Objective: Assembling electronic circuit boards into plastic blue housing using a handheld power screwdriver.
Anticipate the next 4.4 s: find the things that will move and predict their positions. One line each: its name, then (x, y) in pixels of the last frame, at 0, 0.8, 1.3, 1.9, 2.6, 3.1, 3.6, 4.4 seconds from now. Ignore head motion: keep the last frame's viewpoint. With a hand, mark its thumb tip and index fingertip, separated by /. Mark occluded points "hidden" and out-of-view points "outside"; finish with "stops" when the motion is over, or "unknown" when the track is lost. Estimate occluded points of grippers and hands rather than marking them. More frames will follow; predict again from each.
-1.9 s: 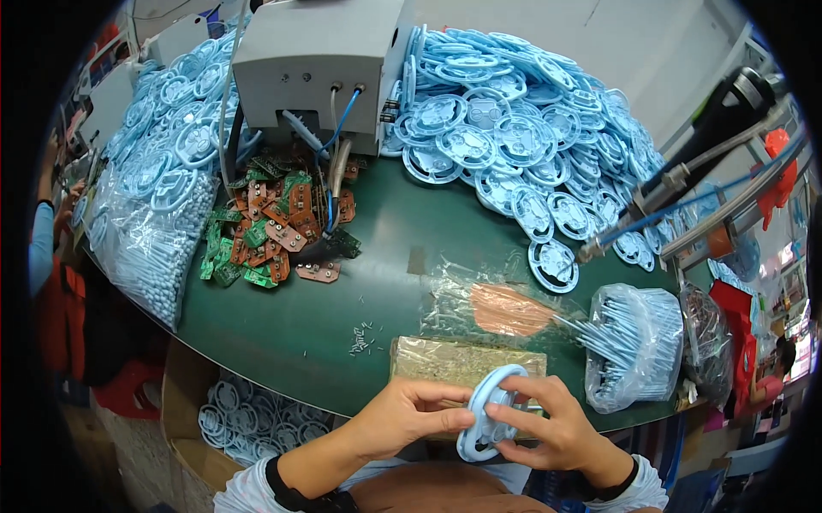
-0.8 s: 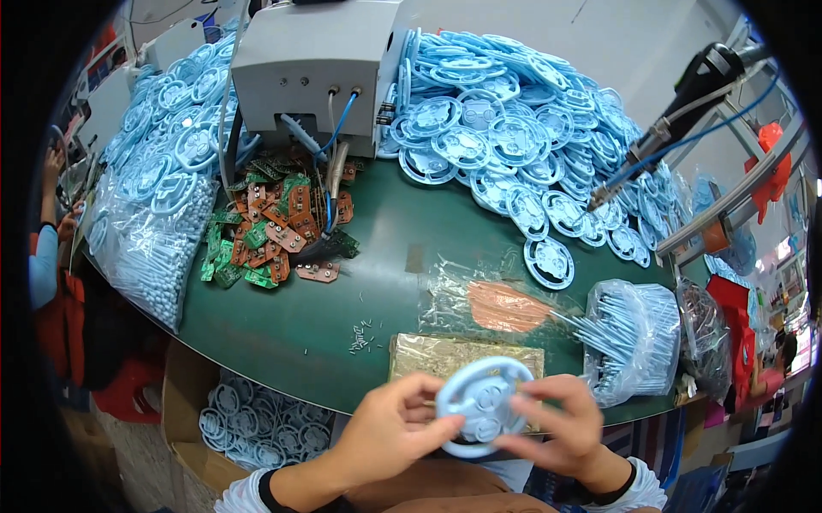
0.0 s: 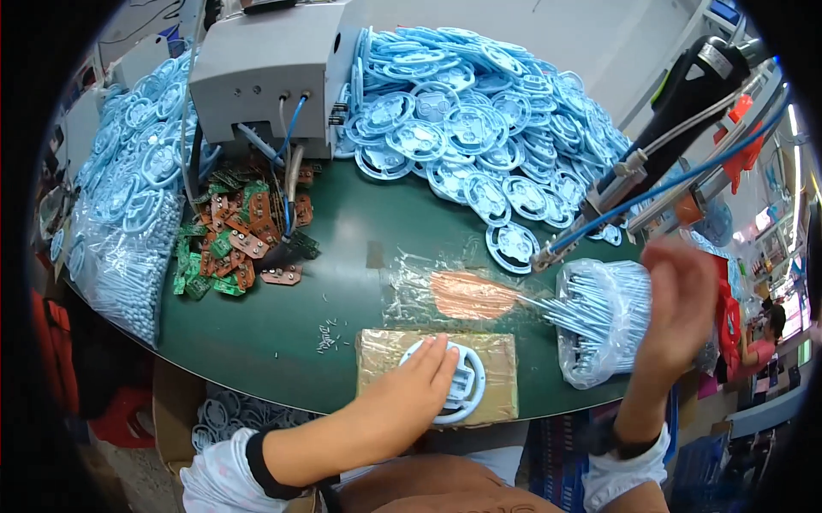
round blue plastic housing with antenna: (446, 381) (456, 378) (469, 388) (445, 377) (439, 376) (445, 376) (450, 376) (426, 383)
black power screwdriver: (649, 151) (596, 329) (617, 348) (560, 379) (551, 441) (483, 430) (535, 436) hidden
left hand: (427, 424)/(453, 350) (470, 397)/(479, 362) (426, 422)/(483, 363) (429, 418)/(456, 347) (424, 411)/(447, 345) (432, 412)/(456, 344) (434, 412)/(457, 345) (409, 428)/(459, 378)
right hand: (631, 298)/(650, 256) (741, 253)/(710, 178) (757, 281)/(729, 128) (692, 361)/(683, 356) unknown

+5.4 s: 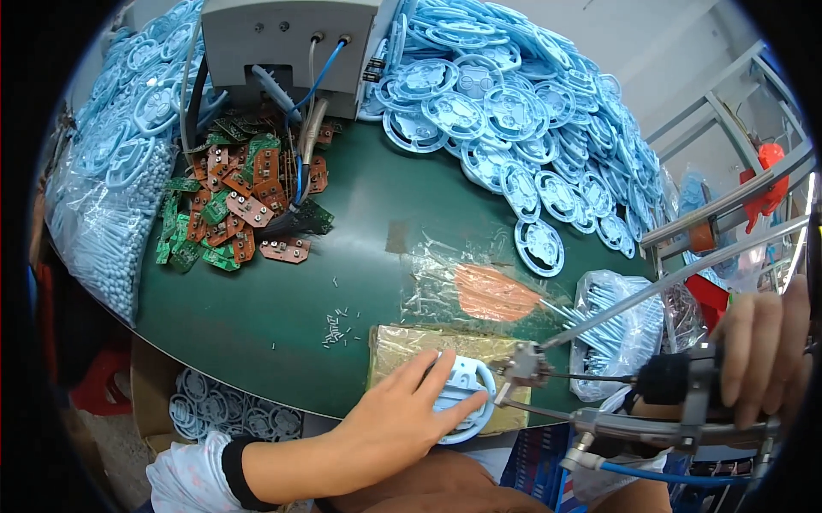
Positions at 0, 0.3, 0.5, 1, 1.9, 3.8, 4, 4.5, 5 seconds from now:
round blue plastic housing with antenna: (459, 398) (464, 399) (462, 399) (455, 398) (453, 396) (231, 455) hidden hidden hidden
black power screwdriver: (674, 378) (627, 369) (598, 357) (643, 400) (678, 392) (697, 287) (685, 261) (679, 158) (679, 158)
small brown and green circuit board: hidden hidden hidden hidden hidden hidden hidden (167, 257) (406, 400)
left hand: (436, 416)/(480, 391) (429, 431)/(491, 393) (442, 431)/(474, 370) (436, 423)/(452, 339) (435, 408)/(439, 360) (210, 332)/(204, 314) (202, 262)/(180, 255) (155, 274)/(155, 261) (381, 393)/(404, 394)

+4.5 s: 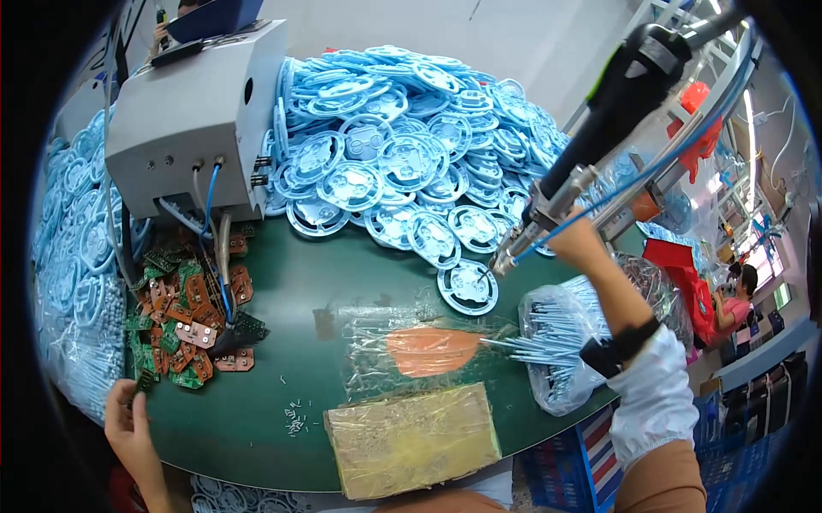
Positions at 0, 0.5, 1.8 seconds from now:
small brown and green circuit board: (145, 381) (375, 464) (337, 448)
round blue plastic housing half: hidden (484, 214) (440, 448)
left hand: (141, 398)/(137, 386) (351, 463)/(369, 460) (329, 456)/(330, 448)
right hand: (541, 228)/(543, 211) (530, 239)/(531, 234) (475, 406)/(477, 394)

